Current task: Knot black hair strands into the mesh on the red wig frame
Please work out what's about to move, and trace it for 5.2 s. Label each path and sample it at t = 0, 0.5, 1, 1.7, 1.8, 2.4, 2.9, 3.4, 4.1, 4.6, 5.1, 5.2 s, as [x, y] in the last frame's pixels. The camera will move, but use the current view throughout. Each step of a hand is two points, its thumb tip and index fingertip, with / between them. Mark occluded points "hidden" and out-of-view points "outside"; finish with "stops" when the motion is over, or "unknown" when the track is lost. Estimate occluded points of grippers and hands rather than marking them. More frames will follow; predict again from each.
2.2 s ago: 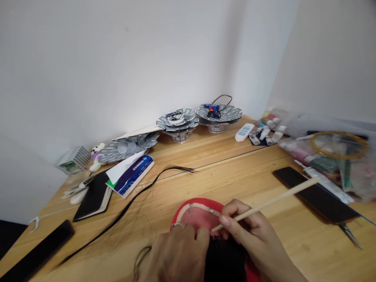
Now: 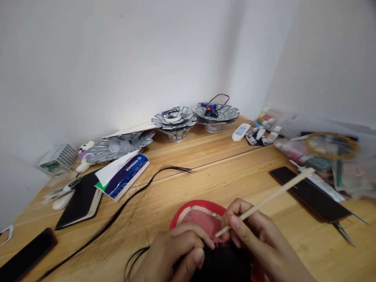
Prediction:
wooden-handled hook needle: [264, 203] [253, 201] [278, 215] [282, 219] [282, 218] [279, 218] [263, 208] [255, 202] [277, 204] [293, 210] [342, 191] hidden
small looped bundle of black hair: hidden [201, 235] [200, 231] [201, 233] [202, 233] [202, 231] [203, 230] [205, 238] [195, 260] [138, 242] [65, 220] [213, 228]
left hand: [204, 251]/[201, 272] [199, 235]/[198, 260] [197, 228]/[195, 256] [199, 231]/[199, 260] [200, 231]/[200, 261] [201, 229]/[200, 257] [203, 227]/[200, 256] [204, 234]/[203, 264] [201, 241]/[207, 255] unknown
right hand: [226, 211]/[226, 231] [222, 208]/[224, 229] [228, 220]/[222, 239] [226, 223]/[220, 244] [226, 224]/[219, 244] [225, 223]/[222, 245] [225, 217]/[224, 240] [219, 217]/[225, 241] [221, 212]/[227, 239] [225, 206]/[228, 233] [261, 170]/[256, 186] [297, 152]/[286, 166]

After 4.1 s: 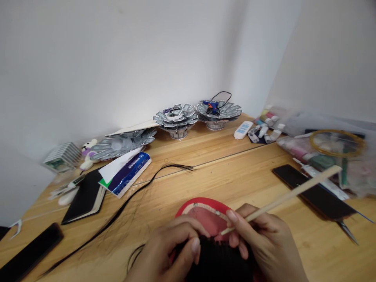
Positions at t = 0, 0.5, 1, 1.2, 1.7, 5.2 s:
wooden-handled hook needle: [280, 201] [296, 206] [348, 186] hidden [359, 206] [271, 242]
small looped bundle of black hair: [197, 255] [140, 237] [70, 214] [214, 223] [136, 229] hidden
right hand: [223, 208]/[228, 235] [227, 202]/[230, 229] [263, 166]/[259, 182] [301, 146]/[290, 160] [263, 166]/[256, 169] [263, 241]/[251, 233]

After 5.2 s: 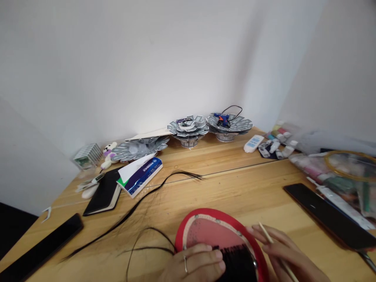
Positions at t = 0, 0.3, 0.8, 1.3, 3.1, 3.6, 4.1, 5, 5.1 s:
wooden-handled hook needle: [278, 255] [311, 222] [270, 258] [281, 246] [258, 247] [258, 247] [258, 249] [255, 251] [255, 251]
left hand: outside/[225, 265] outside/[223, 263] outside/[225, 261] outside/[224, 251] unknown
right hand: [271, 254]/[259, 243] [258, 207]/[242, 202] [236, 237]/[248, 253] [227, 221]/[226, 231] [230, 233]/[234, 246] [230, 233]/[234, 246] [232, 236]/[235, 249] stops

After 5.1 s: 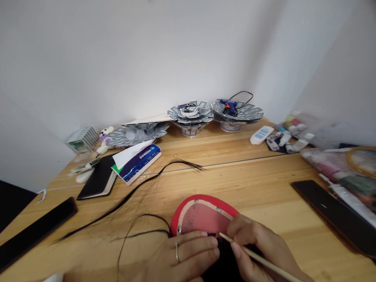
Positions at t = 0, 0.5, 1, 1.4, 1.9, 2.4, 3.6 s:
wooden-handled hook needle: [261, 259] [267, 259] [302, 244] [311, 242] [313, 235] [311, 227] [306, 220]
small looped bundle of black hair: hidden hidden [198, 227] [214, 232] [215, 235] [216, 234] hidden
left hand: outside/[217, 252] [201, 281]/[217, 253] [194, 226]/[200, 250] [207, 229]/[208, 245] [206, 231]/[204, 244] [205, 236]/[203, 241] [200, 243]/[205, 249]
right hand: [236, 238]/[239, 254] [235, 237]/[238, 255] [232, 224]/[234, 239] [234, 224]/[235, 238] [232, 223]/[232, 236] [231, 219]/[231, 231] [231, 217]/[230, 226]

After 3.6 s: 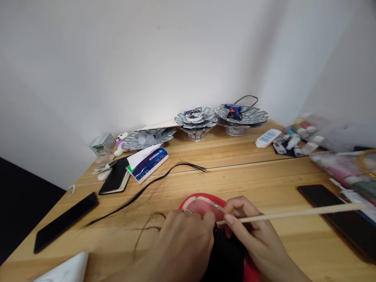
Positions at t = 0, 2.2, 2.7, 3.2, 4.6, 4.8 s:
wooden-handled hook needle: [290, 214] hidden hidden [277, 222] [281, 222] [282, 223]
left hand: [199, 232]/[203, 239] [211, 244]/[214, 248] [205, 235]/[208, 247] [205, 233]/[208, 247] [194, 209]/[194, 232] [194, 210]/[194, 234]

